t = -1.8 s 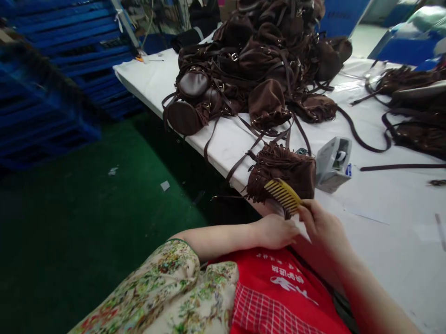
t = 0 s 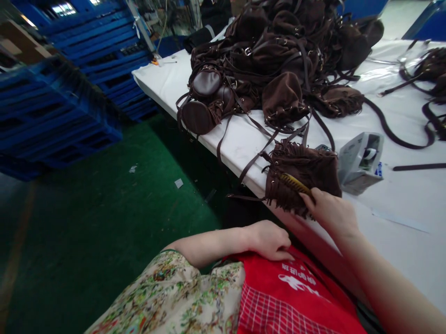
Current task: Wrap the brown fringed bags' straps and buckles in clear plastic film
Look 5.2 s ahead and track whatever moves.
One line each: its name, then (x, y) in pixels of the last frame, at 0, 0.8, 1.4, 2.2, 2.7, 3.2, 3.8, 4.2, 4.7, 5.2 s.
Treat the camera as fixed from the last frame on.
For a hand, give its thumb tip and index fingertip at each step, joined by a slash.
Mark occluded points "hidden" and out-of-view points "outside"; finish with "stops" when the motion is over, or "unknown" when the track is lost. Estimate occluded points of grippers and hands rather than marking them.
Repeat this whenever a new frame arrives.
yellow wide-tooth comb: (297, 184) (286, 204) (282, 186) (286, 205) (287, 200) (274, 227) (287, 231) (341, 153) (351, 184) (254, 184)
brown fringed bag: (303, 176) (302, 177) (301, 176) (301, 178) (300, 177) (299, 182) (299, 181) (299, 191) (302, 192) (277, 214)
left hand: (295, 260)/(280, 251) (273, 174)/(283, 187) (267, 168)/(282, 182) (270, 169)/(282, 183) (270, 171)/(283, 184) (263, 188)/(266, 190) (273, 173)/(277, 175) (310, 180)/(317, 153) (298, 193)/(295, 194) (188, 200)/(196, 183)
right hand: (305, 196)/(313, 201) (291, 213)/(300, 216) (284, 207)/(297, 209) (294, 217)/(300, 216) (292, 215)/(303, 220) (282, 231)/(291, 234) (305, 240)/(311, 247) (323, 177)/(340, 169) (330, 200)/(331, 201) (283, 169)/(277, 167)

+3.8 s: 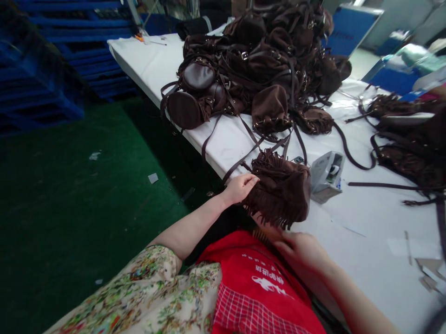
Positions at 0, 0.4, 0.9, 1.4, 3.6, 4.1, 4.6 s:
yellow wide-tooth comb: (263, 236) (315, 168) (319, 196) (240, 189) (220, 236) (209, 249) (212, 292)
brown fringed bag: (279, 190) (277, 198) (279, 199) (257, 214) (225, 229) stops
left hand: (257, 180)/(260, 182) (287, 189)/(296, 166) (277, 201)/(274, 202) (170, 203)/(181, 184) unknown
right hand: (278, 245)/(282, 251) (299, 188)/(312, 182) (303, 209)/(302, 210) (268, 178)/(263, 175) (227, 240)/(231, 246) (220, 253)/(226, 255) (223, 291)/(236, 292)

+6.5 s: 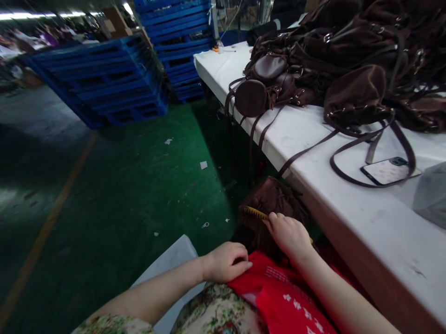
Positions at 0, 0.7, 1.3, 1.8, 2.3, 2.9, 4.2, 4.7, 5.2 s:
yellow wide-tooth comb: (257, 214) (262, 249) (283, 217) (260, 251) (310, 238) (322, 233) (332, 237) (316, 226) (282, 234)
brown fringed bag: (268, 212) (272, 212) (275, 219) (276, 220) (279, 216) (275, 215) (270, 217) (279, 217) (279, 218)
left hand: (252, 266)/(246, 270) (278, 235)/(273, 245) (269, 252)/(253, 258) (264, 218)/(269, 231) (286, 235)/(265, 234) (288, 257)/(305, 248) (282, 265)/(294, 259) (293, 275)/(293, 273) (283, 276)/(284, 280)
right hand: (268, 221)/(273, 224) (272, 255)/(284, 269) (292, 229)/(298, 240) (270, 257)/(280, 266) (320, 248)/(317, 262) (329, 251)/(324, 263) (324, 256)/(321, 248) (319, 244)/(310, 243) (301, 247)/(302, 251)

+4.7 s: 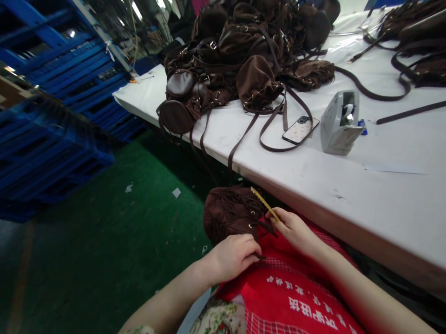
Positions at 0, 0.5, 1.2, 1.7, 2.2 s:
yellow wide-tooth comb: (266, 204) (242, 228) (261, 233) (237, 216) (246, 238)
brown fringed bag: (233, 215) (232, 216) (229, 212) (228, 220) (224, 222)
left hand: (258, 261)/(260, 258) (250, 268)/(254, 270) (260, 226)/(255, 243) (264, 286)/(261, 275) (209, 230)/(217, 234)
right hand: (271, 219)/(267, 221) (258, 231)/(263, 233) (264, 234)/(273, 247) (252, 223)/(256, 224) (255, 246)/(264, 245)

